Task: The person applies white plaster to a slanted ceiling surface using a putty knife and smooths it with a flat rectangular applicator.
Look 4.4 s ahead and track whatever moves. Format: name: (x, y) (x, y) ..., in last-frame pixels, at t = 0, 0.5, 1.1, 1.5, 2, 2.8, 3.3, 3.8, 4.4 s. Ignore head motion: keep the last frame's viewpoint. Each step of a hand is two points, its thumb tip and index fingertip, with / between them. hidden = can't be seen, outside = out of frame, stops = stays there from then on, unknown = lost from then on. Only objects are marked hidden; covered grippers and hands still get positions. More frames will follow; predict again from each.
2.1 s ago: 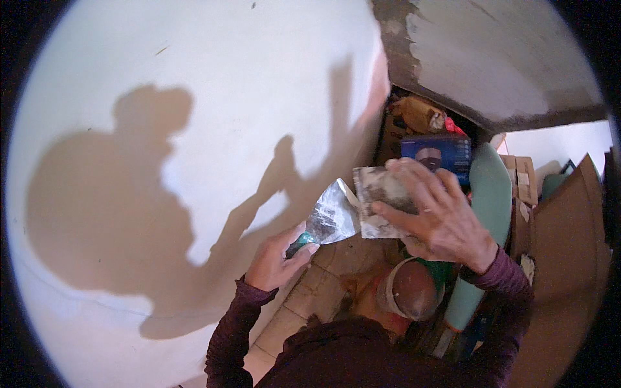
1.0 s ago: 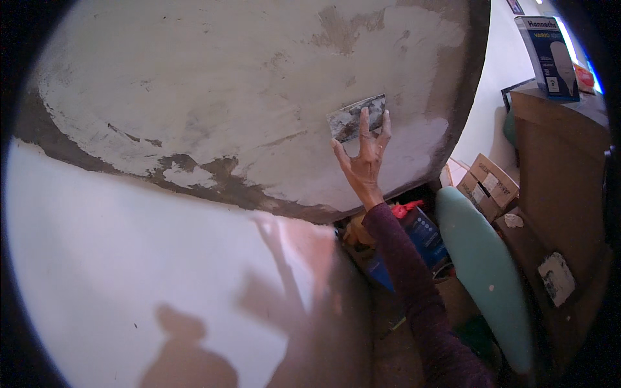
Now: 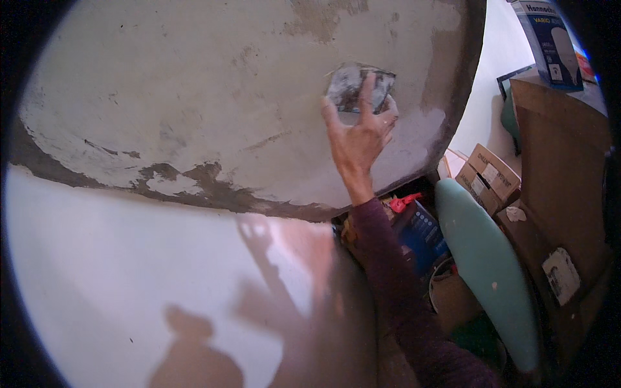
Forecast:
putty knife with teal handle: (323, 381) hidden hidden hidden hidden outside (518, 319) (538, 279) (540, 275)
flat rectangular metal applicator: (360, 88) (354, 113) (337, 119) (343, 249) outside outside (556, 353) (559, 330) (560, 332)
left hand: outside outside outside outside outside outside (510, 339)/(506, 314) (531, 287)/(525, 278) (538, 282)/(530, 276)
right hand: (323, 109)/(368, 75) (331, 141)/(356, 106) (306, 137)/(342, 105) (341, 253)/(339, 241) outside/(418, 386) outside (559, 358)/(559, 345) (563, 333)/(565, 319) (565, 336)/(565, 322)

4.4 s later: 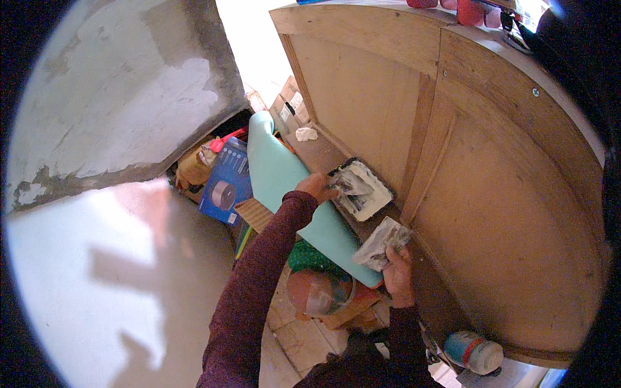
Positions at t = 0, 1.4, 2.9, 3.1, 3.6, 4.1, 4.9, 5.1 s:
putty knife with teal handle: (343, 185) (334, 210) (226, 351) (203, 350) (247, 383) (249, 380) (253, 374) (252, 375)
flat rectangular metal applicator: (382, 243) (371, 215) (260, 335) (232, 287) (219, 92) (217, 60) (201, 40) (198, 27)
left hand: (339, 192)/(330, 187) (313, 221)/(315, 210) (249, 357)/(244, 353) (223, 354)/(225, 350) (259, 362)/(251, 358) (255, 350)/(251, 348) (256, 348)/(255, 345) (257, 348)/(255, 344)
right hand: (389, 248)/(387, 233) (379, 210)/(369, 193) (272, 346)/(266, 334) (245, 294)/(241, 284) (223, 94)/(223, 93) (218, 59)/(218, 59) (207, 30)/(207, 34) (205, 15)/(208, 17)

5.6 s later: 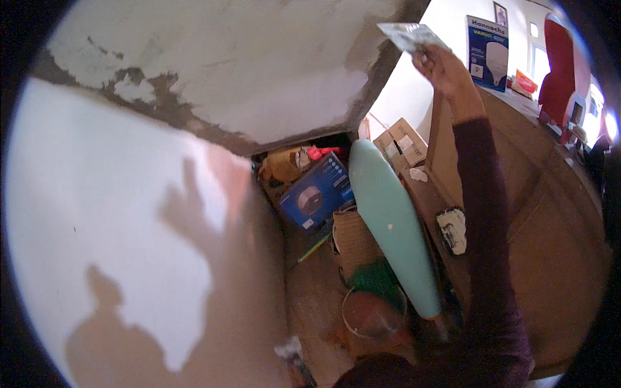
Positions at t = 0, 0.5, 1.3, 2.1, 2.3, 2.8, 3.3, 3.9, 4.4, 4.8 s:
putty knife with teal handle: (294, 359) (305, 296) (296, 282) (284, 337) (286, 341) (291, 349) (287, 365) (267, 368) (276, 351) (254, 335)
flat rectangular metal applicator: (413, 40) (339, 230) (339, 272) (344, 86) (343, 84) (349, 53) outside (302, 334) (315, 348) (379, 150)
left hand: (301, 339)/(300, 335) (297, 304)/(305, 296) (283, 298)/(285, 286) (288, 349)/(285, 340) (289, 346)/(287, 338) (286, 360)/(290, 353) (294, 362)/(288, 351) (259, 378)/(269, 366) (263, 364)/(266, 352) (255, 349)/(250, 340)
right hand: (419, 48)/(415, 44) (352, 239)/(340, 230) (359, 267)/(344, 263) (349, 87)/(345, 86) (349, 83)/(345, 82) (366, 46)/(359, 48) outside (326, 331)/(300, 329) (335, 344)/(319, 334) (389, 157)/(382, 150)

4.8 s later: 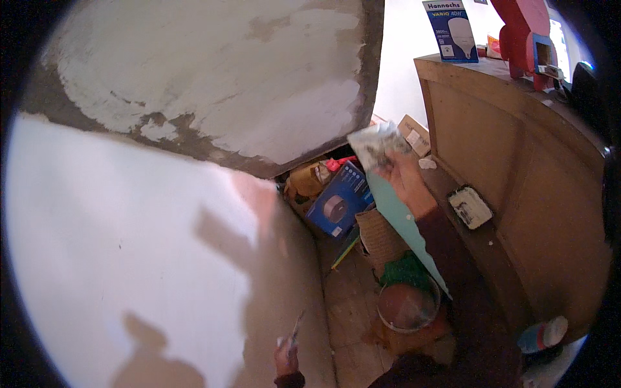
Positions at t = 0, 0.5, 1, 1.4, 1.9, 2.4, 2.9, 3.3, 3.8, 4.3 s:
putty knife with teal handle: (294, 333) (290, 280) (301, 222) (308, 206) (274, 312) hidden hidden hidden hidden hidden
flat rectangular metal applicator: (379, 146) (337, 192) (340, 204) (350, 192) (353, 89) (348, 81) (331, 98) (348, 81) (330, 97) (341, 72)
left hand: (295, 346)/(290, 338) (306, 283)/(301, 284) (319, 221)/(308, 218) (326, 205)/(311, 197) (297, 319)/(290, 318) (290, 335)/(289, 333) stops
right hand: (389, 151)/(383, 146) (345, 197)/(341, 192) (363, 207)/(343, 206) (374, 197)/(346, 190) (343, 86)/(360, 88) (335, 78)/(359, 81) (324, 94)/(341, 91) (340, 82)/(351, 83) (325, 92)/(338, 91) (335, 70)/(340, 75)

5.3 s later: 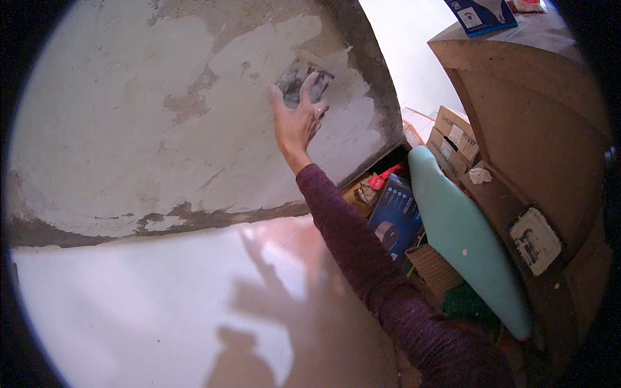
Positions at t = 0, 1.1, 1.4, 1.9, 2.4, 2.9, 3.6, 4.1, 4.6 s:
flat rectangular metal applicator: (305, 82) (297, 72) (314, 108) (285, 240) (317, 367) (326, 369) (324, 127) (304, 85) (313, 101)
right hand: (270, 96)/(315, 76) (259, 95)/(303, 64) (285, 124)/(321, 92) (309, 236)/(284, 225) (354, 376)/(307, 361) (355, 369)/(324, 365) (313, 157)/(331, 116) (294, 118)/(305, 76) (305, 128)/(312, 92)

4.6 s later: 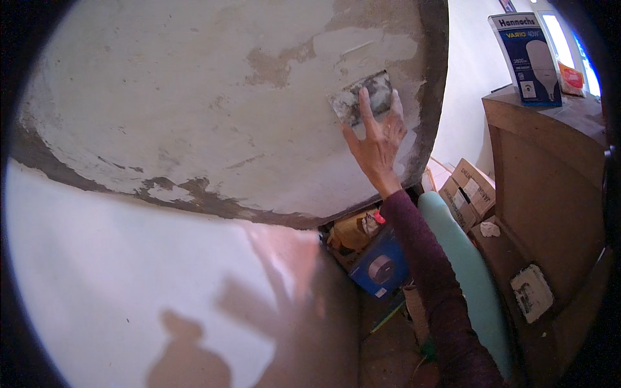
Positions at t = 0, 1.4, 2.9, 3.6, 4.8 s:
putty knife with teal handle: hidden hidden (478, 331) (522, 304) (509, 304)
flat rectangular metal applicator: (362, 99) (350, 93) (556, 331) (522, 386) (543, 313)
left hand: outside outside (473, 341)/(474, 323) (523, 308)/(519, 292) (493, 304)/(502, 297)
right hand: (345, 124)/(366, 89) (329, 119)/(356, 81) (559, 338)/(564, 326) (526, 386)/(528, 377) (544, 317)/(545, 300)

